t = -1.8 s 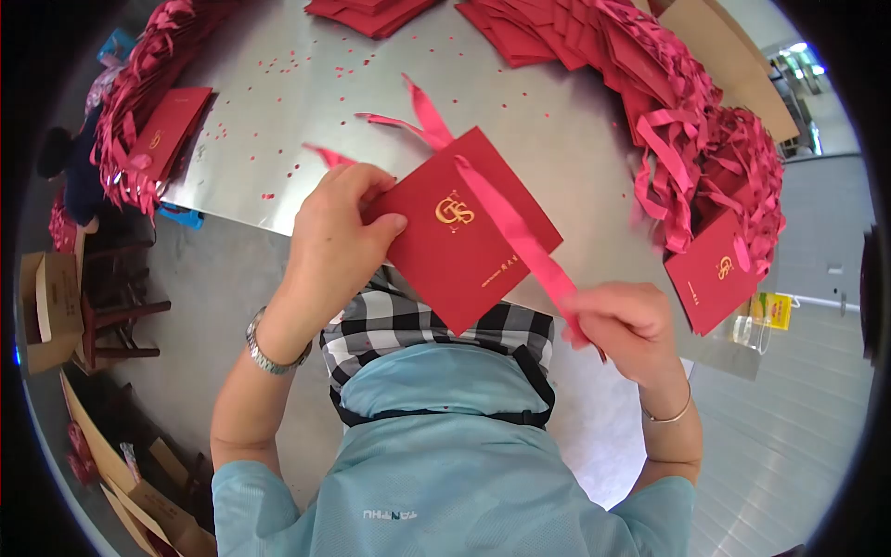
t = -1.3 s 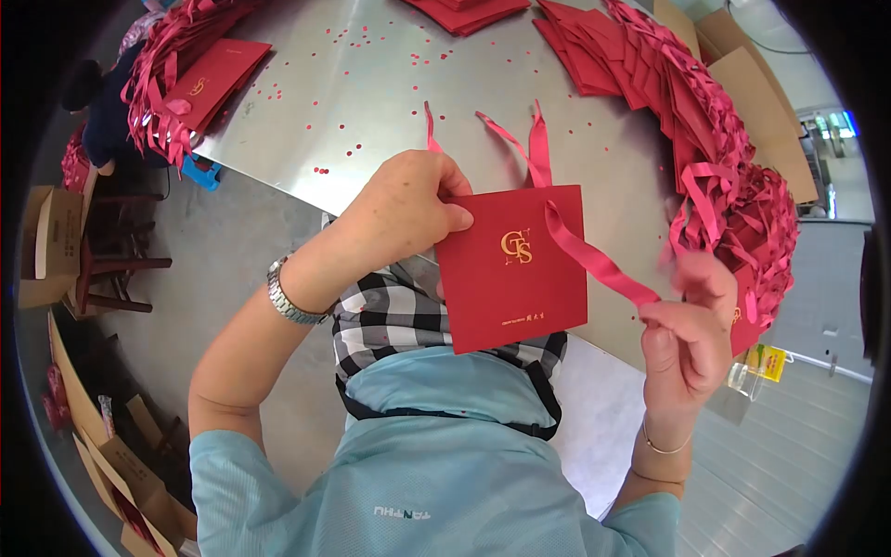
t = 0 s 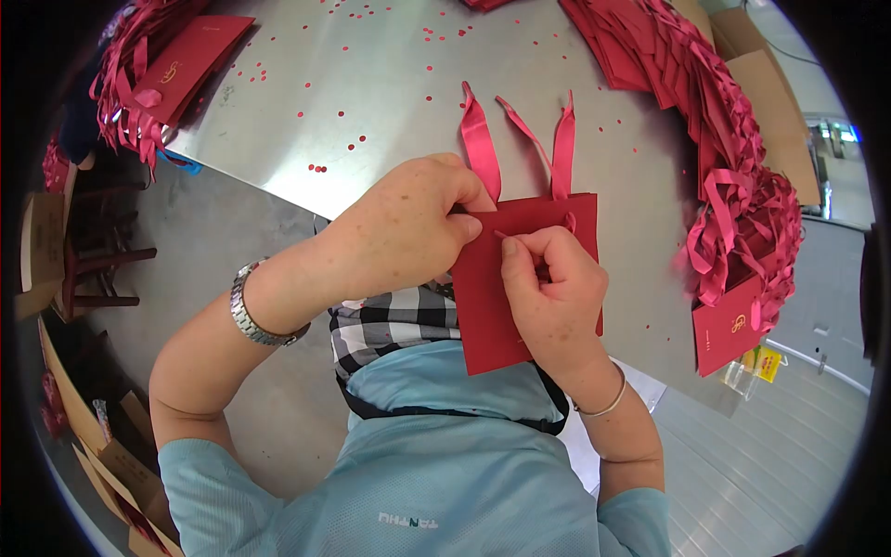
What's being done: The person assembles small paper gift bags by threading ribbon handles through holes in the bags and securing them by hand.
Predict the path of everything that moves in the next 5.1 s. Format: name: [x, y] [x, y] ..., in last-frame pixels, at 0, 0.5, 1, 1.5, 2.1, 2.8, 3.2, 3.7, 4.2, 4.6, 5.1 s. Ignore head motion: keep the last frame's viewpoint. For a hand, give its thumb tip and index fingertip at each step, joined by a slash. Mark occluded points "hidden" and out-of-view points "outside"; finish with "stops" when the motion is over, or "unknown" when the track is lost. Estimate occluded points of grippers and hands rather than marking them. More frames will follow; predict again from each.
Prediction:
red paper gift bag: [518, 281] [516, 285] [515, 285] [518, 276] [537, 253] [534, 240] [534, 232] [541, 230] [537, 229] [539, 224] [523, 224]
pink ribbon handle: [569, 221] [572, 221] [574, 224] [564, 220] [561, 192] [556, 179] [556, 175] [570, 186] [563, 171] [560, 161] [576, 169]
left hand: [463, 225]/[470, 218] [464, 228]/[472, 221] [467, 229]/[480, 225] [461, 226]/[473, 217] [459, 220]/[473, 205] [461, 212]/[471, 200] [457, 213]/[471, 197] [473, 210]/[480, 199] [469, 203]/[476, 196] [467, 196]/[484, 176] [467, 197]/[492, 192]
right hand: [507, 243]/[516, 253] [512, 242]/[518, 245] [509, 253]/[519, 259] [500, 242]/[511, 253] [503, 227]/[520, 239] [503, 215]/[524, 228] [505, 216]/[527, 230] [505, 238]/[518, 243] [513, 210]/[523, 212] [507, 200]/[525, 207] [514, 209]/[519, 210]

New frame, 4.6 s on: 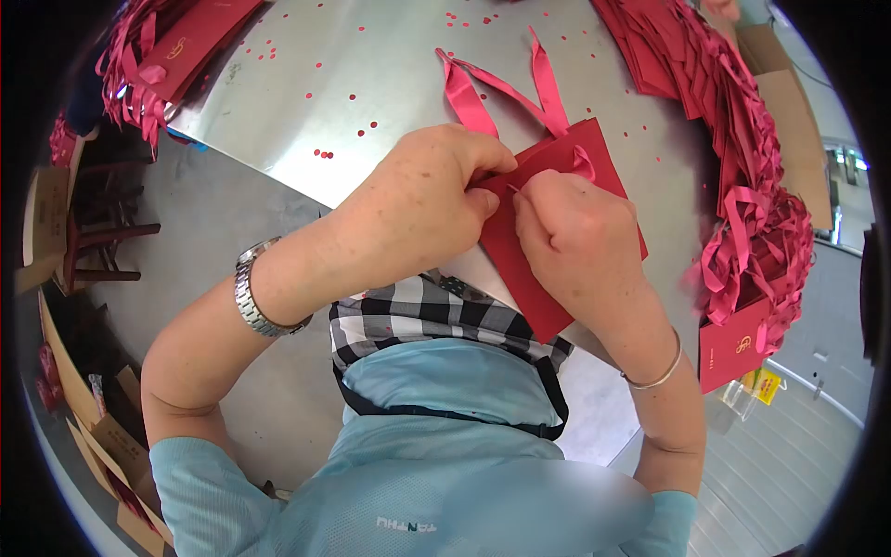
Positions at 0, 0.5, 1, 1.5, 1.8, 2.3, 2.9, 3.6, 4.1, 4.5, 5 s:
red paper gift bag: [557, 230] [534, 234] [579, 222] [578, 218] [569, 218] [557, 267] [523, 350] [483, 369] [479, 391] [525, 405] [738, 359]
pink ribbon handle: [583, 164] [602, 176] [596, 173] [602, 236] [511, 182] [501, 220] [520, 296] [520, 223] [507, 293] [495, 346] [758, 329]
left hand: [483, 194]/[503, 174] [484, 196]/[510, 193] [510, 216]/[515, 210] [467, 189]/[478, 186] [335, 102]/[346, 67] [475, 302]/[475, 305] [473, 332]/[481, 306] [475, 304]/[468, 308] [438, 327]/[451, 321] [462, 383]/[476, 349] [498, 372]/[505, 361]
right hand: [525, 201]/[544, 211] [533, 213]/[538, 215] [540, 250]/[550, 221] [565, 306]/[629, 219] [568, 307]/[619, 221] [542, 368]/[593, 292] [561, 248]/[571, 253] [477, 346]/[508, 262] [521, 361]/[585, 319] [573, 404]/[576, 386] [740, 375]/[748, 374]

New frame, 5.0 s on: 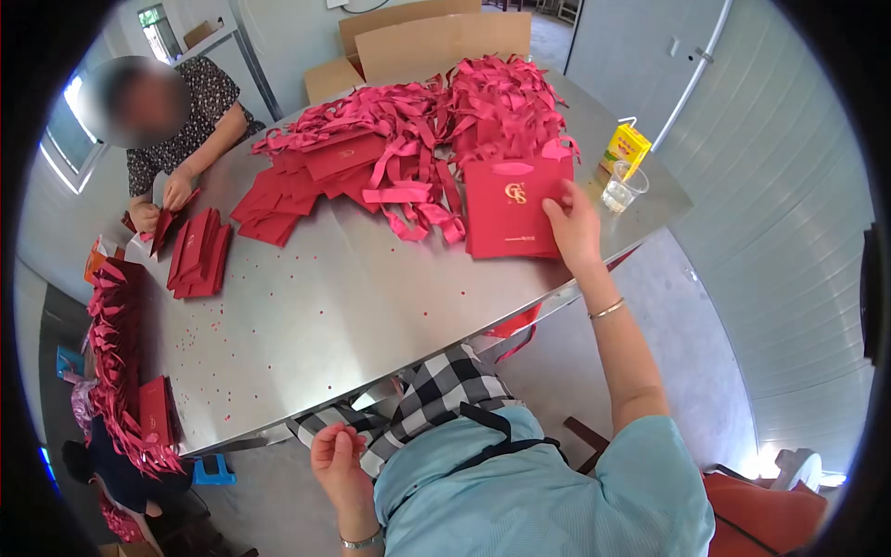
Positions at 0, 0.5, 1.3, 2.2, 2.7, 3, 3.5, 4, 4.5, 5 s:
red paper gift bag: [517, 207] [521, 219] [521, 193] [507, 178] stops
pile of flat red paper bags: [306, 184] [306, 184] [306, 184] [306, 184] [293, 193] [296, 193] [307, 192] [312, 203] [307, 221] [305, 266]
folded red paper gift bag: hidden hidden hidden hidden hidden hidden hidden [346, 162] [336, 176] [334, 193]
left hand: [338, 433]/[337, 426] [348, 436]/[348, 430] [318, 434]/[317, 430] [324, 365]/[319, 357] [320, 367]/[318, 354] [263, 302]/[256, 290] [258, 176]/[249, 189] [269, 201]/[258, 215] [248, 208]/[235, 206] [249, 266]/[247, 264]
right hand: [549, 202]/[563, 185] [526, 228]/[578, 185] [531, 190]/[576, 164] [330, 205]/[324, 145] [319, 188]/[294, 162] [311, 183]/[292, 167] [319, 196]/[292, 180] [328, 206]/[298, 192] [337, 227]/[303, 228] [329, 253]/[301, 256]

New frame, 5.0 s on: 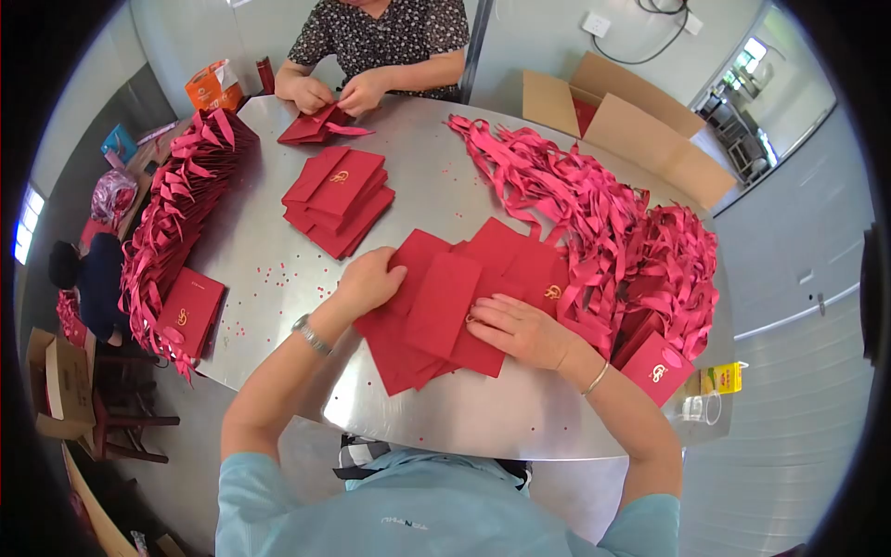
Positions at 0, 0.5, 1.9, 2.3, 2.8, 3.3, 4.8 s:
pile of flat red paper bags: [452, 304] [445, 335] [433, 284] [436, 305] stops
folded red paper gift bag: [537, 281] [510, 311] [500, 274] [485, 403] [476, 415] [462, 422] [448, 430]
pink satin ribbon: hidden hidden hidden hidden [586, 274] [536, 366] [511, 386]
left hand: [402, 268]/[394, 256] [518, 260]/[513, 238] [448, 348]/[407, 296] [476, 382]/[485, 351] [472, 389]/[467, 368] [457, 389]/[453, 381] [453, 403]/[457, 390]
right hand: [499, 335]/[474, 320] [462, 377]/[433, 373] [548, 275]/[563, 240] [508, 377]/[514, 338] [582, 261]/[594, 260] [535, 352]/[530, 342] [469, 401]/[471, 398]

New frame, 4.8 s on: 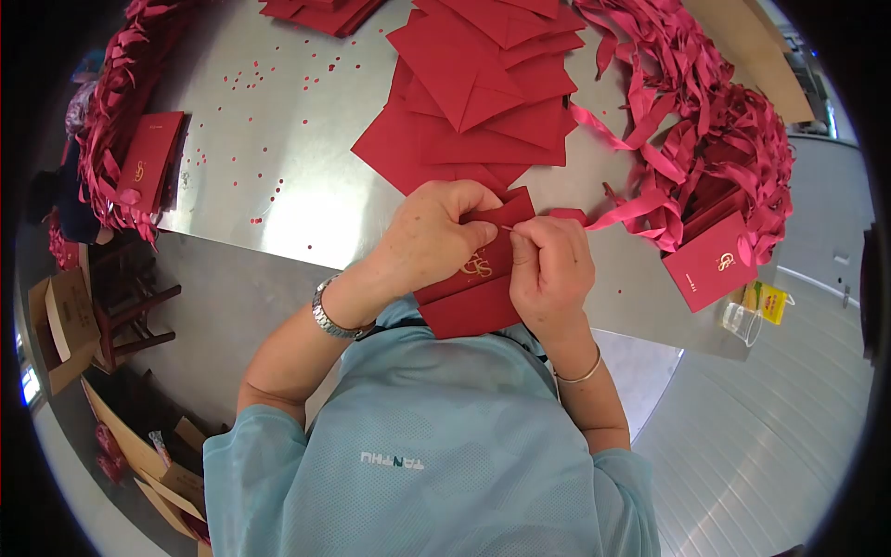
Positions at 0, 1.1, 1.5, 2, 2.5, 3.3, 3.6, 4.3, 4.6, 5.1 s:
folded red paper gift bag: [477, 272] [479, 271] [471, 269] [471, 267] [472, 268] [469, 266] [478, 264] [416, 315] [412, 320] [409, 312]
pink satin ribbon: [582, 220] [603, 224] [587, 222] [585, 225] [594, 226] [588, 219] [555, 217] [481, 220] [455, 243] [426, 256]
left hand: [489, 231]/[495, 213] [486, 227]/[489, 212] [485, 226]/[491, 216] [477, 223]/[485, 202] [478, 225]/[485, 211] [478, 225]/[485, 214] [481, 227]/[485, 219] [402, 266]/[414, 246] [395, 273]/[402, 255] [388, 265]/[396, 248]
right hand: [514, 231]/[520, 227] [527, 225]/[532, 220] [511, 225]/[519, 223] [509, 220]/[517, 219] [513, 225]/[521, 222] [508, 222]/[513, 215] [544, 210]/[548, 204] [472, 225]/[482, 217] [452, 243]/[456, 242] [422, 265]/[420, 263]

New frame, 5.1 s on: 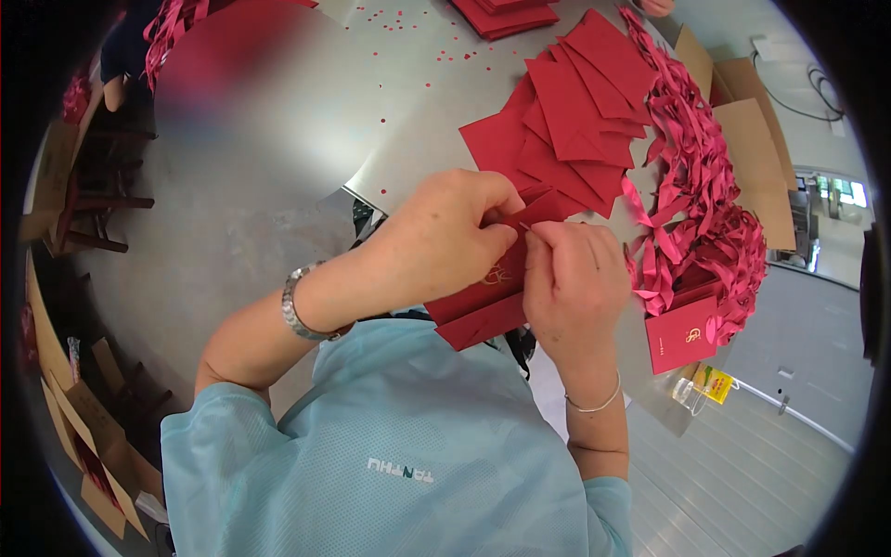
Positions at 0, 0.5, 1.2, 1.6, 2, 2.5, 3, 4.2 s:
folded red paper gift bag: [497, 276] [474, 272] [479, 270] [491, 268] [506, 268] [511, 270] [501, 272] [492, 270]
pink satin ribbon: [543, 231] [610, 242] [606, 237] [508, 207] [551, 239] [581, 257] [564, 241] [541, 231]
left hand: [500, 228]/[508, 218] [484, 216]/[496, 219] [481, 217]/[487, 215] [429, 141]/[436, 130] [453, 238]/[456, 223] [459, 235]/[460, 219] [456, 245]/[466, 231] [449, 239]/[460, 234]
right hand: [532, 238]/[539, 234] [513, 236]/[523, 209] [505, 244]/[520, 216] [528, 243]/[545, 225] [553, 255]/[563, 199] [654, 385]/[652, 342] [525, 298]/[529, 275] [473, 244]/[482, 246]

